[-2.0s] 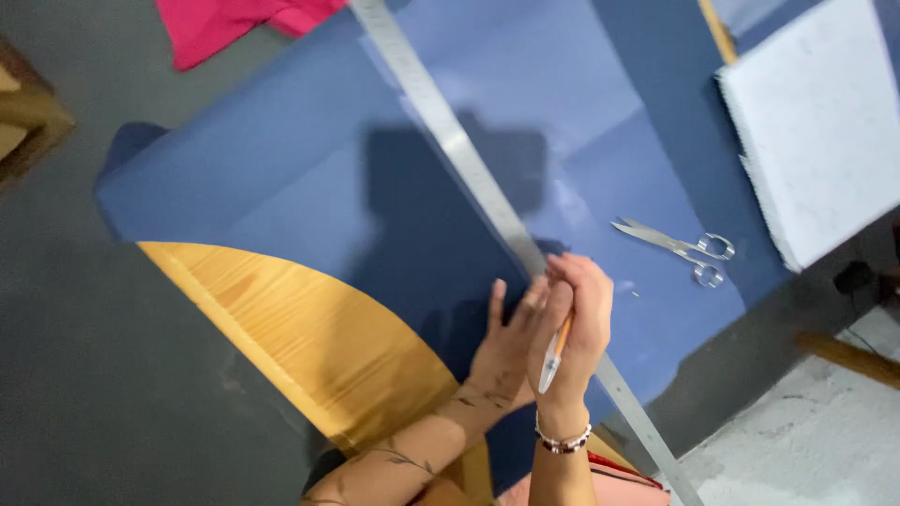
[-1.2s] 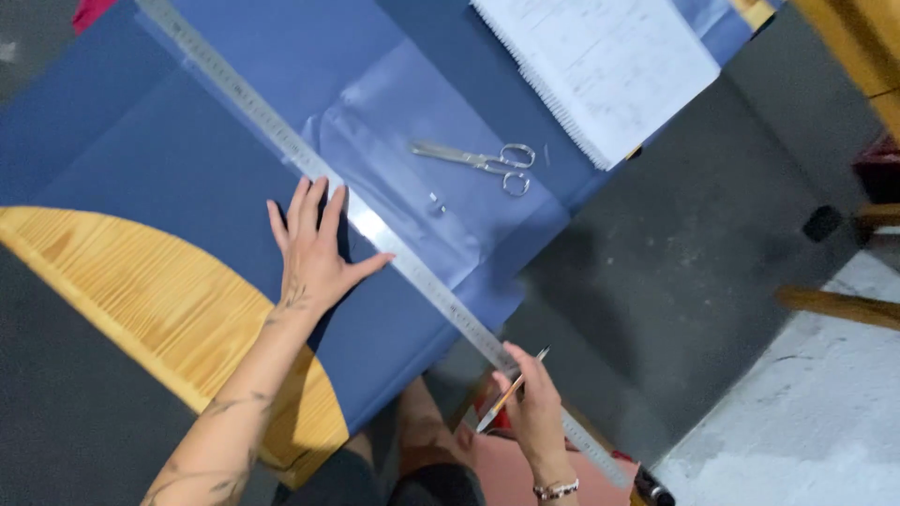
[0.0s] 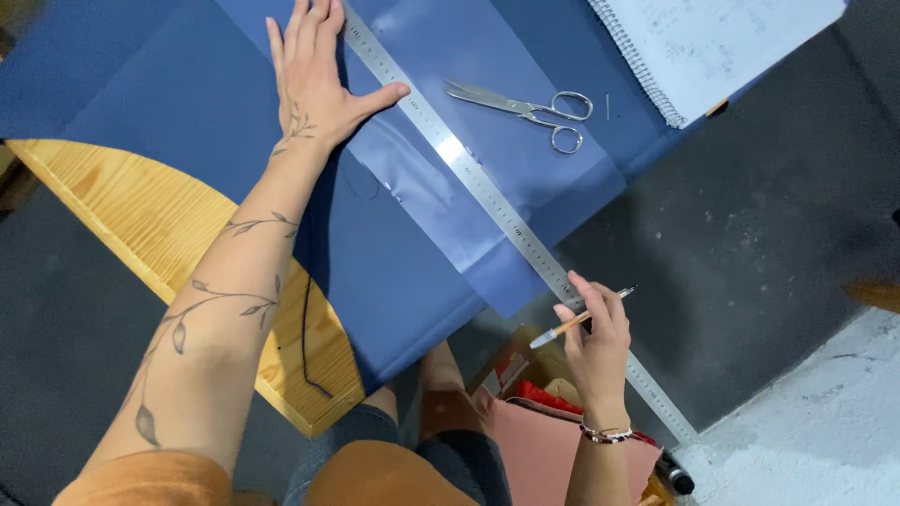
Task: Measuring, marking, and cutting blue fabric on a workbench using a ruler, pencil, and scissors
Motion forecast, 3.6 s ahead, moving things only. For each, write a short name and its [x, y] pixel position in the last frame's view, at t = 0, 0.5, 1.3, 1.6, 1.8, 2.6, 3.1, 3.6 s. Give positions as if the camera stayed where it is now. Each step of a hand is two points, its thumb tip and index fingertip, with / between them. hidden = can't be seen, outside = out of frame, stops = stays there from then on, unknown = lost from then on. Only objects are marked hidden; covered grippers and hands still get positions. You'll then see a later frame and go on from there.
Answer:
long steel ruler: [475, 180] [474, 177] [450, 151] [454, 160] [459, 171] [498, 215] [505, 218] [520, 226]
orange ballpoint pen: [579, 319] [521, 126] [477, 160] stops
large dark blue fabric: [239, 134] [239, 134] [297, 196] [294, 177] [312, 184] [318, 208] [317, 215] [304, 216]
glossy light blue pattern strip: [405, 169] [405, 169] [347, 130] [346, 125] [372, 142] [395, 167] [403, 171] [390, 164]
left hand: [408, 87]/[342, 3] [410, 88]/[349, 10] [404, 84]/[351, 9] [391, 80]/[343, 11] [390, 73]/[341, 5] [366, 54]/[306, 37] [366, 55]/[320, 51] [386, 72]/[352, 17]
right hand: [562, 306]/[571, 275] [531, 169]/[544, 145] [529, 283]/[490, 265] [555, 306]/[544, 295] [620, 355]/[605, 336] [675, 410]/[667, 394] [673, 427]/[683, 424] [685, 439]/[684, 434]

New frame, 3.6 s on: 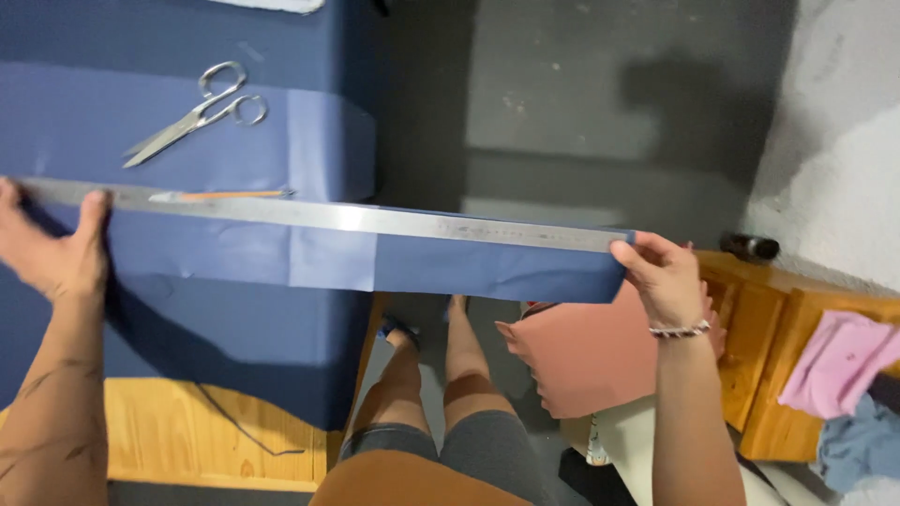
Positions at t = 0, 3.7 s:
long steel ruler: [295, 212] [328, 218]
glossy light blue pattern strip: [204, 246] [222, 249]
right hand: [617, 248]/[618, 244] [641, 248]/[653, 252]

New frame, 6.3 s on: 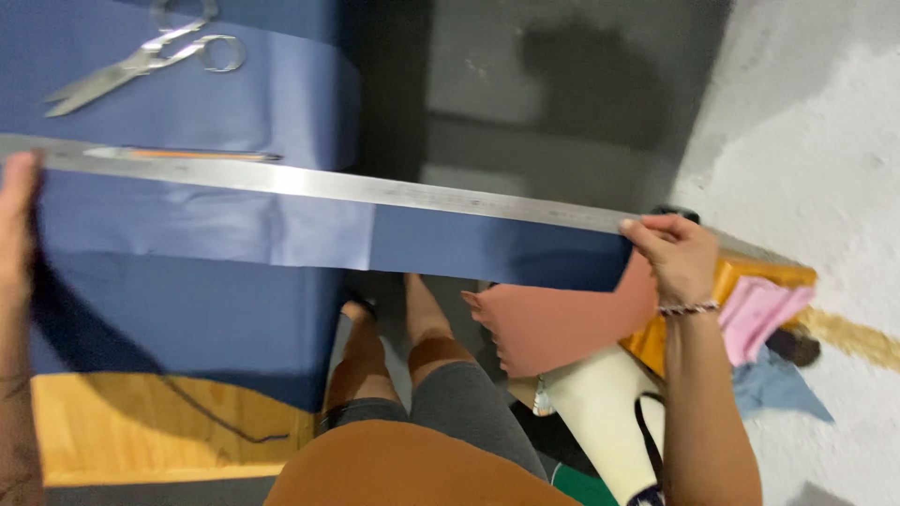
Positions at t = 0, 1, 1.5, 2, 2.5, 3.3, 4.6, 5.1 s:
long steel ruler: [295, 180] [89, 153] outside outside outside outside outside outside
orange ballpoint pen: [186, 153] [186, 153] [34, 28] outside outside outside outside [127, 201]
large dark blue fabric: [197, 309] [31, 280] stops
glossy light blue pattern strip: [190, 218] outside stops
right hand: [624, 224]/[639, 224] [310, 146]/[307, 119] [61, 111]/[67, 99] outside outside outside outside [70, 140]/[96, 128]

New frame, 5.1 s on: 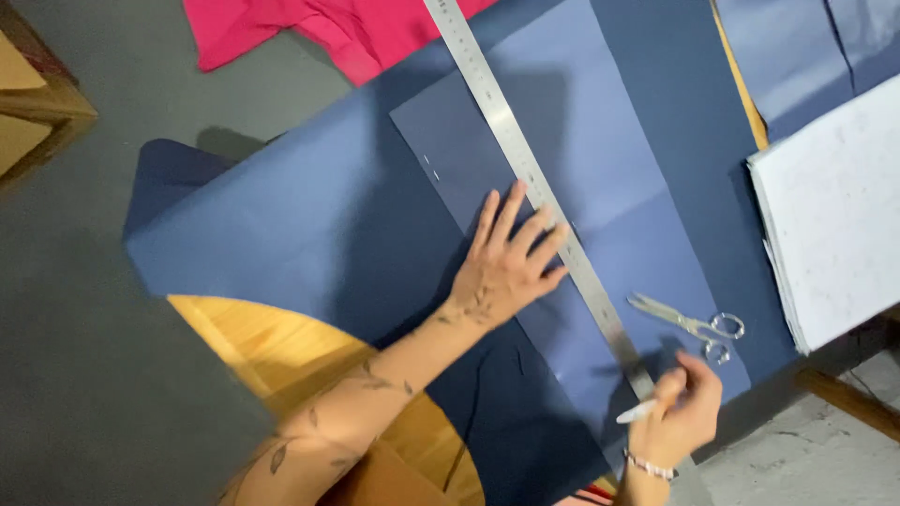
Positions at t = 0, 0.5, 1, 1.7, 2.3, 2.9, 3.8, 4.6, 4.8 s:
long steel ruler: [577, 264] [636, 314] [850, 303] [829, 256] stops
orange ballpoint pen: [650, 406] [726, 502] [815, 346] [812, 225] [811, 237] stops
silver scissors: [689, 325] [689, 325] [689, 325] [689, 325] [704, 320] [749, 382] [695, 431] [603, 426] [597, 409]
large dark blue fabric: [366, 246] [366, 246] [366, 246] [366, 246] [467, 318] [512, 392] [511, 394] [520, 428] [508, 409]
glossy light blue pattern strip: [541, 302] [541, 302] [541, 302] [541, 302] [568, 308] [615, 371] [584, 321] [591, 344] [591, 344]
left hand: [567, 263]/[562, 225] [587, 307]/[601, 277] outside/[566, 486] outside/[569, 495] outside/[623, 463] outside [669, 493]/[660, 480] outside/[651, 498] outside/[592, 499]
right hand: [678, 371]/[671, 359] [722, 452]/[735, 437] [840, 326]/[866, 319] [788, 294]/[828, 270] [725, 337]/[729, 319] [732, 412]/[775, 406] [678, 470]/[715, 466] [599, 453]/[617, 466] [595, 433]/[611, 449]

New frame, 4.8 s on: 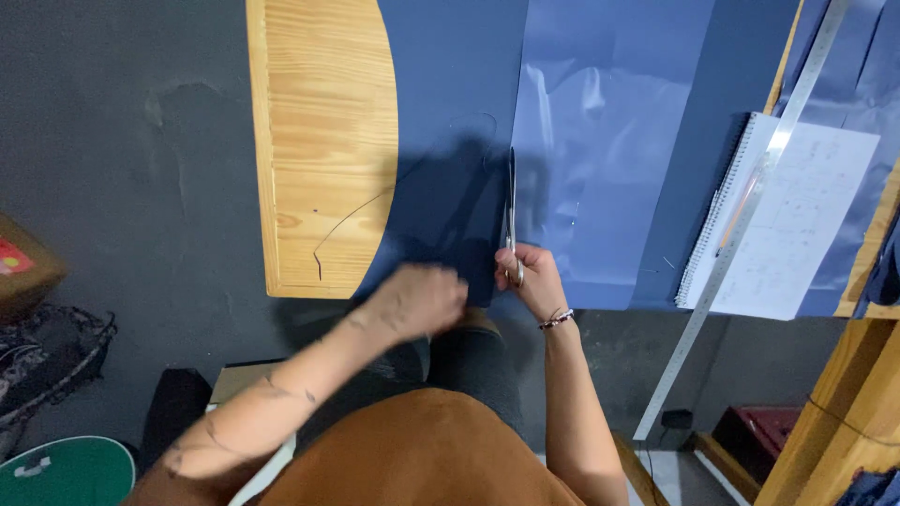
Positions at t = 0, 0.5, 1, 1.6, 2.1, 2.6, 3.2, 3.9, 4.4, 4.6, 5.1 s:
silver scissors: [512, 225] [508, 220] [507, 213] [509, 226] [680, 165] [679, 155] stops
small sewing pin: hidden hidden hidden hidden hidden hidden [558, 127] hidden hidden hidden [533, 60]
left hand: [470, 308]/[457, 298] [500, 165]/[491, 160] [504, 158]/[495, 151] [581, 138]/[637, 102] [591, 120]/[634, 69] [560, 133]/[606, 81] [516, 32]/[538, 23] [534, 51]/[537, 40] [540, 79]/[544, 35] [532, 78]/[542, 35] [526, 73]/[540, 32]
right hand: [496, 245]/[497, 272] [485, 244]/[493, 268] [480, 239]/[488, 261] [494, 260]/[509, 282] [667, 218]/[672, 217] [643, 275]/[651, 278] [570, 133]/[567, 125] [564, 85]/[565, 89] [594, 109]/[596, 106] [594, 103]/[593, 102] [535, 66]/[534, 71]

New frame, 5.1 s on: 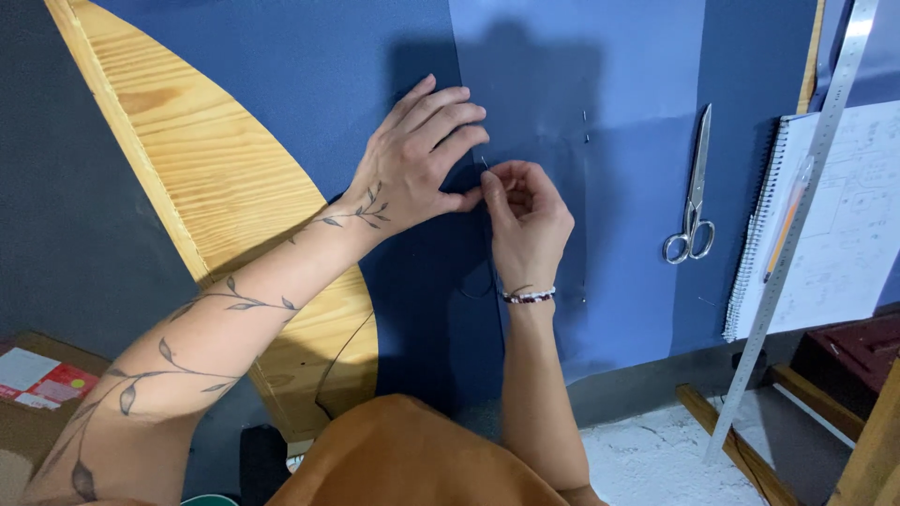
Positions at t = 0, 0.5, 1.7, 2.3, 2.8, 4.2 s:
silver scissors: [695, 197] [695, 197] [695, 197] [695, 197] [699, 197] [531, 368]
small sewing pin: [485, 163] [484, 171] [483, 156] [478, 134] [480, 146] [480, 146]
left hand: [482, 179]/[483, 138] [480, 196]/[481, 133] [484, 179]/[476, 134] [482, 173]/[471, 140] [506, 325]/[514, 285] [525, 411]/[537, 358]
right hand: [489, 174]/[489, 181] [488, 184]/[482, 182] [485, 167]/[479, 169] [479, 149]/[498, 162] [690, 242]/[707, 229] [522, 416]/[541, 428]

